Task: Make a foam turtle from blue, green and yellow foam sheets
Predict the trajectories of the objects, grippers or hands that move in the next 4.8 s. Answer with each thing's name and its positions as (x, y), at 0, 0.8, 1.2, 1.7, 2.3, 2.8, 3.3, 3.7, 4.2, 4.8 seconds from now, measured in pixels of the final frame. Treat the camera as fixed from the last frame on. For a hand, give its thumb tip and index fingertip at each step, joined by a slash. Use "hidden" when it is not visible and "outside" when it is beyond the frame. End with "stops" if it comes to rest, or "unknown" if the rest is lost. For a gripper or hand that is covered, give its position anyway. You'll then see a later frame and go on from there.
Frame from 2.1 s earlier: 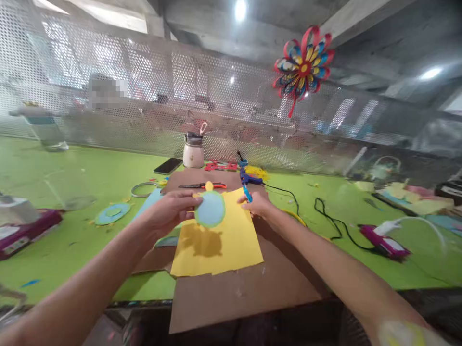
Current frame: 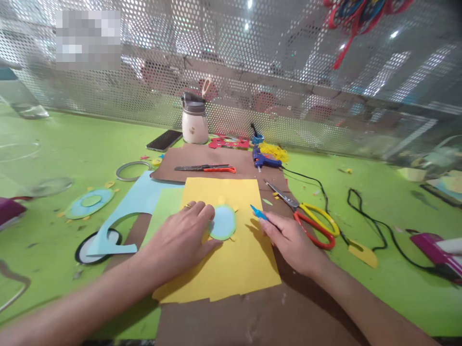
blue marker pen: (263, 217) (262, 212) (260, 216) (264, 225) (277, 223) (274, 224) (271, 225) (271, 225) (268, 228) (274, 224)
left hand: (218, 239)/(211, 227) (199, 202)/(192, 214) (205, 207)/(194, 215) (210, 204)/(208, 200) (216, 239)/(215, 190) (215, 239)/(213, 192) (216, 236)/(217, 194) (217, 236)/(220, 194) stops
right hand: (260, 221)/(256, 230) (266, 222)/(259, 202) (264, 226)/(254, 209) (268, 243)/(256, 227) (271, 239)/(262, 211) (270, 232)/(257, 215) (267, 232)/(254, 217) (267, 232)/(253, 219) (263, 236)/(249, 222) (267, 228)/(256, 216)

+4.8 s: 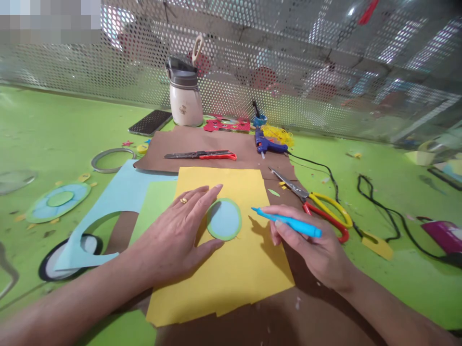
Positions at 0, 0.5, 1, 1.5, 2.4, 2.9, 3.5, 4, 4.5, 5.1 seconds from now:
blue marker pen: (287, 223) (290, 209) (255, 181) (244, 184) (242, 186) stops
left hand: (217, 236)/(221, 190) (212, 237)/(223, 205) (209, 243)/(223, 224) (213, 242)/(218, 230) stops
right hand: (280, 228)/(265, 213) (288, 205)/(277, 204) (250, 173)/(250, 181) (238, 177)/(241, 186) (234, 180)/(239, 188) stops

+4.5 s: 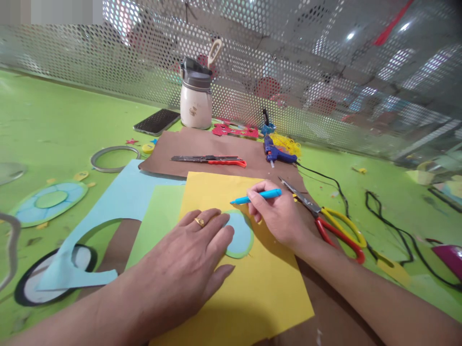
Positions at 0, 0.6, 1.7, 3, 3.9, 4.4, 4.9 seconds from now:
right hand: (248, 190)/(251, 198) (248, 190)/(251, 198) (248, 191)/(250, 199) (250, 196)/(253, 198) (249, 202)/(250, 202) stops

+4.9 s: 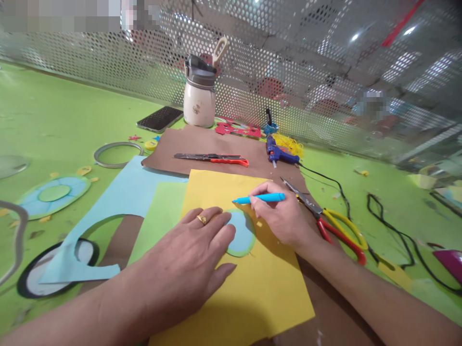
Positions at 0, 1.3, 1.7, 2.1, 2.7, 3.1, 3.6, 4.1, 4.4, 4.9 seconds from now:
right hand: (252, 201)/(253, 201) (259, 188)/(254, 195) (254, 192)/(254, 193) (250, 198)/(252, 201) stops

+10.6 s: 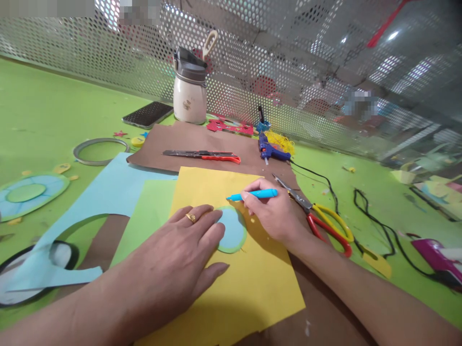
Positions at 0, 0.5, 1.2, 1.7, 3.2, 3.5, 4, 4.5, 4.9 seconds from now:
blue marker pen: (252, 196) (252, 195) (260, 191) (256, 195) (247, 196) (247, 196) (247, 196) (251, 193) (251, 194)
left hand: (223, 256)/(218, 243) (221, 259)/(218, 244) (221, 257)/(219, 242) (222, 261)/(226, 240) (224, 266)/(214, 253) stops
right hand: (244, 195)/(245, 198) (244, 194)/(245, 197) (252, 187)/(254, 193) (248, 190)/(247, 198) (236, 192)/(238, 196) (236, 193)/(239, 198) (237, 192)/(239, 197) (242, 189)/(243, 192) (241, 194)/(238, 193)

